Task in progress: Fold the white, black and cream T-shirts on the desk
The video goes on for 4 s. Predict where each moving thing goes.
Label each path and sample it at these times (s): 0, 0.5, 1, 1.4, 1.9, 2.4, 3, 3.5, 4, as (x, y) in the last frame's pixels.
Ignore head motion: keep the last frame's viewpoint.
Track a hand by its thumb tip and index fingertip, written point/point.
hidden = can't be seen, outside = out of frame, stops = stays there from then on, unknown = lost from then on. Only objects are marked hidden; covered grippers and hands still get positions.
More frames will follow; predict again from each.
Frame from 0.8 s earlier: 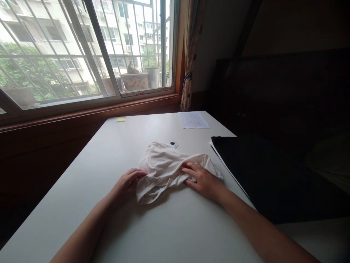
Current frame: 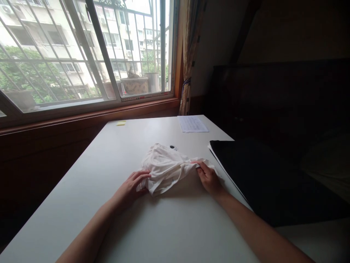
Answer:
white T-shirt: (168, 170) (169, 171) (157, 184) (155, 179) (157, 177) (153, 177) (159, 205) (163, 205) (170, 187)
left hand: (148, 189)/(152, 177) (121, 166)/(123, 163) (93, 165)/(96, 162) (162, 215)/(163, 204) (152, 189)/(156, 191) (110, 151)/(108, 150) (153, 158)/(146, 155) (151, 163)/(158, 164) (163, 215)/(166, 194)
right hand: (197, 169)/(191, 164) (218, 160)/(214, 156) (214, 162)/(210, 157) (212, 160)/(208, 158) (217, 160)/(214, 158) (201, 182)/(198, 182) (173, 171)/(175, 156) (172, 161)/(177, 161) (191, 143)/(197, 145)

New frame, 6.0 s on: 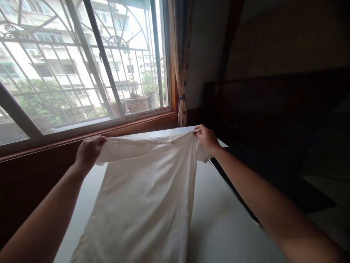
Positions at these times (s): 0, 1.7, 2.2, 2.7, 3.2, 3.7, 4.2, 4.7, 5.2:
white T-shirt: (148, 194) (166, 206) (169, 207) (172, 210) (169, 207) (169, 202) (168, 202) (168, 203) (166, 204)
right hand: (194, 132)/(194, 130) (216, 247)/(215, 250) (219, 248)/(221, 249) (187, 172)/(182, 169) (180, 155)/(179, 156) (177, 151)/(176, 151) (177, 152)/(177, 153) (171, 161)/(166, 161) (175, 158)/(174, 154)

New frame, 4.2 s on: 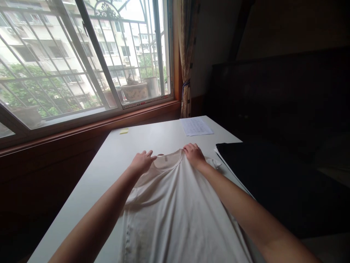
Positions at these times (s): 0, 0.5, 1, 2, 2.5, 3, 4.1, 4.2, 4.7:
white T-shirt: (176, 208) (175, 209) (173, 209) (172, 209) (172, 209) (172, 210) (172, 212) (171, 212) (169, 212)
left hand: (149, 163)/(156, 160) (147, 163)/(150, 160) (141, 161)/(143, 158) (137, 160)/(137, 162) (136, 160)/(137, 162) (136, 160)/(137, 162) (110, 193)/(108, 190) (109, 192)/(108, 193) (95, 185)/(94, 188)
right hand: (185, 150)/(184, 151) (178, 160)/(172, 159) (182, 156)/(180, 151) (200, 146)/(202, 145) (210, 163)/(210, 156) (206, 149)/(209, 150) (160, 171)/(157, 167) (154, 175)/(151, 169) (150, 178)/(147, 171)

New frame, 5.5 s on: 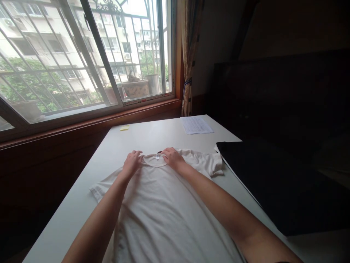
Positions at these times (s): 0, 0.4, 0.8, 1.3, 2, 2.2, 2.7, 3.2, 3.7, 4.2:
left hand: (142, 157)/(143, 154) (148, 157)/(146, 157) (144, 154)/(146, 154) (141, 152)/(143, 152) (145, 156)/(146, 156) (143, 155)/(143, 153) (145, 166)/(145, 158) (136, 168)/(136, 159) (137, 167)/(137, 158) (140, 164)/(140, 156)
right hand: (163, 156)/(161, 155) (168, 154)/(168, 151) (171, 151)/(170, 151) (173, 150)/(171, 149) (173, 154)/(172, 152) (172, 155)/(171, 153) (173, 159)/(170, 152) (181, 156)/(179, 150) (193, 152)/(194, 152) (196, 150)/(197, 150)

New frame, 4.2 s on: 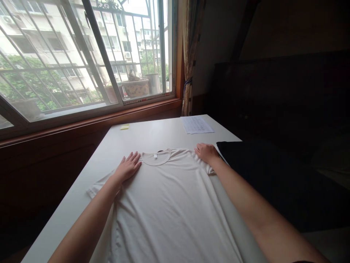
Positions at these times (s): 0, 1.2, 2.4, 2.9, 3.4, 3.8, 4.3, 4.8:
white T-shirt: (166, 205) (165, 203) (164, 207) (167, 211) (169, 221) (170, 221) (167, 220) (165, 218)
left hand: (140, 163)/(140, 155) (143, 165)/(141, 156) (138, 163)/(139, 156) (117, 221)/(114, 210) (117, 238)/(113, 221) (108, 242)/(106, 226) (105, 237)/(108, 221) (142, 185)/(141, 173)
right hand: (196, 149)/(198, 149) (190, 153)/(189, 147) (203, 158)/(200, 151) (215, 192)/(219, 194) (220, 206)/(222, 204) (226, 208)/(225, 200) (221, 201)/(214, 192) (177, 213)/(171, 192)

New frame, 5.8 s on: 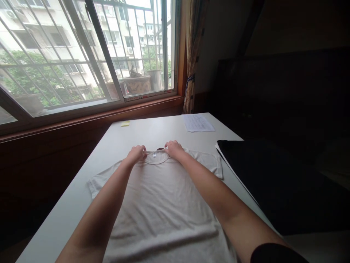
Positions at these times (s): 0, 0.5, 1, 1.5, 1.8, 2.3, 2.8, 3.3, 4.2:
left hand: (145, 154)/(145, 151) (144, 150)/(143, 151) (142, 149)/(140, 147) (120, 154)/(118, 153) (109, 171)/(106, 167) (95, 175)/(90, 170) (92, 171)/(89, 167) (96, 190)/(91, 186) (97, 188)/(92, 176)
right hand: (165, 150)/(165, 148) (171, 145)/(170, 146) (168, 146)/(169, 145) (167, 147)/(170, 144) (167, 146)/(169, 144) (128, 175)/(126, 168) (107, 207)/(103, 196) (108, 202)/(107, 185) (107, 203)/(108, 186)

